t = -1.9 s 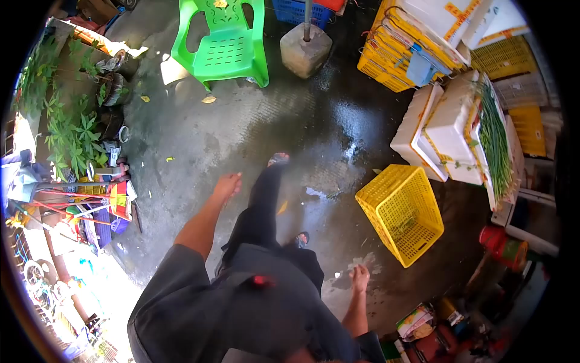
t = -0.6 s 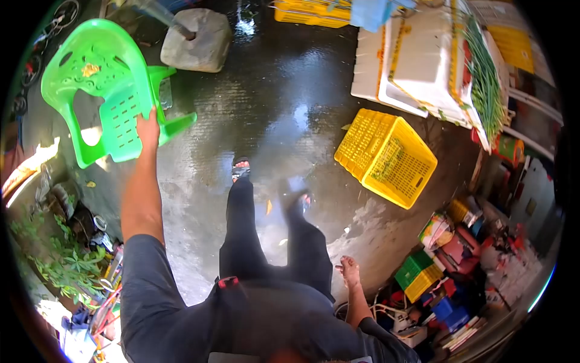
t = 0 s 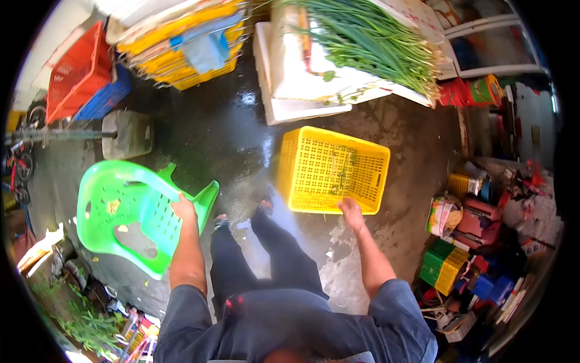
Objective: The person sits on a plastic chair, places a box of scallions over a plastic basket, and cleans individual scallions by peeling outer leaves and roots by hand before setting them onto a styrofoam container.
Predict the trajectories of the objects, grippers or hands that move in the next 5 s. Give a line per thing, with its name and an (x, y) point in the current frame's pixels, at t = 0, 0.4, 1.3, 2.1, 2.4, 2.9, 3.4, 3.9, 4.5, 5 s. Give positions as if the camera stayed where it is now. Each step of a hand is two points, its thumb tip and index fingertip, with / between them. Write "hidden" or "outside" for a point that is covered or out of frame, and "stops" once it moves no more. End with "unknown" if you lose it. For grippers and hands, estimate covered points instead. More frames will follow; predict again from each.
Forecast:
green plastic chair: (145, 213) (165, 202) (240, 211) (240, 211) (240, 211) (240, 211) (240, 211) (240, 212) (235, 210) (246, 211)
yellow plastic basket: (333, 172) (352, 165) (386, 147) (386, 147) (377, 167) (345, 173) (335, 195) (318, 200) (312, 200) (303, 197)
white foam tray of scallions: (367, 44) (367, 44) (381, 70) (358, 173) (360, 167) (325, 191) stops
left hand: (178, 191)/(176, 202) (228, 142)/(228, 154) (324, 62)/(321, 59) (350, 133)/(348, 130) (346, 113)/(343, 109) (321, 140)/(312, 132) (313, 164)/(308, 158) (316, 160)/(310, 158) (314, 158)/(308, 157) (299, 155)/(302, 153)
right hand: (340, 204)/(344, 201) (390, 126)/(387, 126) (423, 123)/(421, 120) (348, 234)/(347, 228) (315, 205)/(310, 201) (289, 208)/(287, 213) (293, 254)/(288, 253) (235, 276)/(230, 274) (230, 276)/(225, 274) (236, 279)/(231, 277)

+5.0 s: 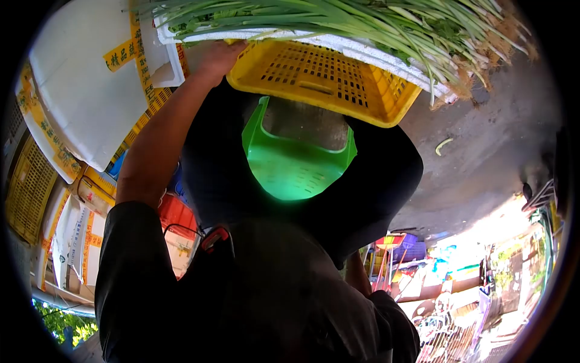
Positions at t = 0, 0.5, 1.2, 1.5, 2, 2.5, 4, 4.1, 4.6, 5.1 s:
green plastic chair: (295, 168) (302, 151) (291, 186) stops
yellow plastic basket: (322, 78) (324, 73) (315, 84) (303, 82) stops
white foam tray of scallions: (340, 23) (340, 23) (340, 23) outside outside outside outside stops
small bunch of scallions: hidden hidden hidden hidden hidden hidden (270, 156) (269, 156) (247, 142) (252, 143)
left hand: (236, 61)/(240, 45) (248, 42)/(244, 41) (228, 54)/(216, 49) (284, 66)/(279, 56) (273, 14)/outside (241, 51)/(247, 27) (263, 171)/(281, 174) (264, 166)/(283, 167) (246, 129)/(258, 133) (253, 135)/(266, 141)
right hand: (358, 229)/(355, 227) (358, 212)/(357, 211) (449, 166)/(456, 155) (453, 66)/(456, 66) (395, 92)/(411, 99) (410, 133)/(424, 113) (280, 145)/(276, 123) (273, 140)/(272, 135) (259, 146)/(257, 143) (265, 138)/(263, 135)

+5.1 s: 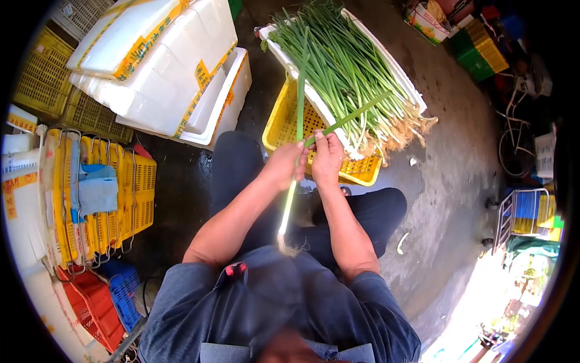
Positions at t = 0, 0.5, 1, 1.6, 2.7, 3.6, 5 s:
small bunch of scallions: (298, 150) (279, 143) (287, 115) (293, 110) (290, 113) (295, 113) (281, 115)
left hand: (301, 143)/(307, 152) (288, 140)/(292, 148) (293, 108)/(297, 116) (301, 105)/(306, 110) (301, 107)/(300, 108) (301, 117)/(302, 122) (289, 106)/(288, 107)
right hand: (318, 133)/(314, 135) (339, 125)/(335, 124) (356, 120)/(362, 118) (333, 136)/(341, 130) (322, 139)/(328, 129) (309, 119)/(307, 121) (368, 176)/(367, 167)

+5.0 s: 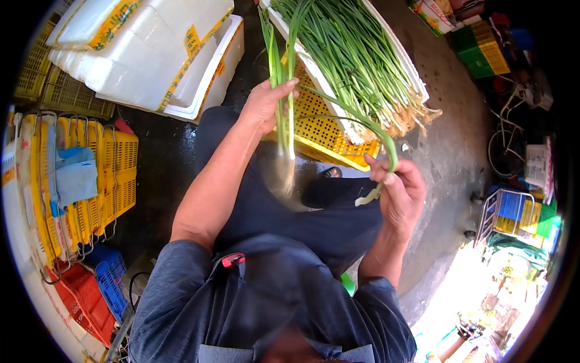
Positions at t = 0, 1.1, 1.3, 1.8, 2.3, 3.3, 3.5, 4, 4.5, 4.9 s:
left hand: (294, 81)/(292, 83) (307, 89)/(301, 91) (306, 90)/(301, 93) (308, 90)/(302, 94) (304, 88)/(299, 91) (299, 85)/(301, 84) (300, 84)/(303, 86) (300, 85)/(306, 90) (290, 84)/(299, 88) (286, 81)/(291, 83)
right hand: (384, 172)/(384, 162) (310, 111)/(303, 116) (309, 113)/(302, 116) (308, 109)/(305, 114) (328, 114)/(324, 116) (298, 121)/(302, 117) (300, 116)/(302, 118) (305, 117)/(305, 120) (328, 124)/(323, 129) (418, 163)/(418, 159)

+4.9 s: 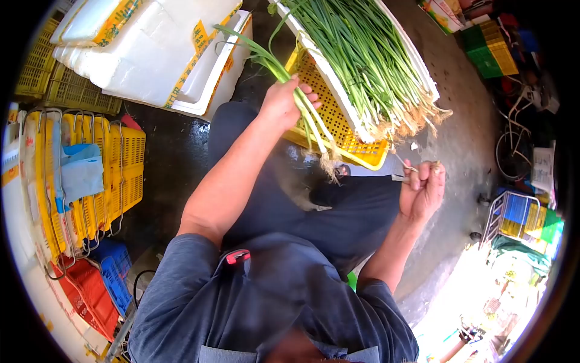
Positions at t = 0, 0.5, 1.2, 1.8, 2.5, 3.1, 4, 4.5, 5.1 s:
small bunch of scallions: (292, 89) (293, 90) (304, 89) (294, 84) (333, 101) (396, 77) (229, 172) (227, 172) (223, 174)
left hand: (297, 78)/(301, 80) (302, 83)/(302, 83) (314, 88)/(309, 82) (305, 87)/(301, 78) (339, 120)/(342, 119) (392, 106)/(390, 109) (200, 205)/(204, 204) (192, 212)/(196, 210) (187, 216)/(191, 215)
right hand: (429, 165)/(429, 160) (307, 121)/(314, 111) (333, 116)/(330, 116) (419, 163)/(417, 160) (358, 104)/(349, 103) (427, 129)/(421, 112) (312, 160)/(307, 159) (330, 110)/(322, 111) (327, 101)/(319, 102)

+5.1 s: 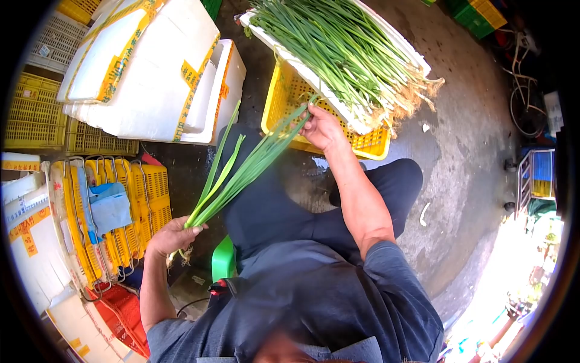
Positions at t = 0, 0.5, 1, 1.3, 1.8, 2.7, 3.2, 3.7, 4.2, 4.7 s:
small bunch of scallions: (227, 189) (219, 192) (215, 191) (191, 185) (187, 188) (199, 194) (198, 195) (198, 194) (198, 191) (186, 182)
left hand: (200, 229)/(205, 229) (192, 229)/(197, 230) (185, 224)/(190, 224) (173, 218)/(179, 221) (170, 224)/(176, 226) (179, 227)/(185, 227) (181, 225)/(186, 223) (183, 222)/(187, 221) (181, 219)/(188, 218) (167, 220)/(175, 218)
right hand: (311, 104)/(304, 106) (311, 121)/(318, 122) (344, 113)/(347, 116) (346, 94)/(353, 103) (307, 113)/(313, 103) (304, 111)/(307, 104) (268, 125)/(261, 119) (272, 137)/(265, 131) (278, 136)/(278, 132) (288, 111)/(292, 109)

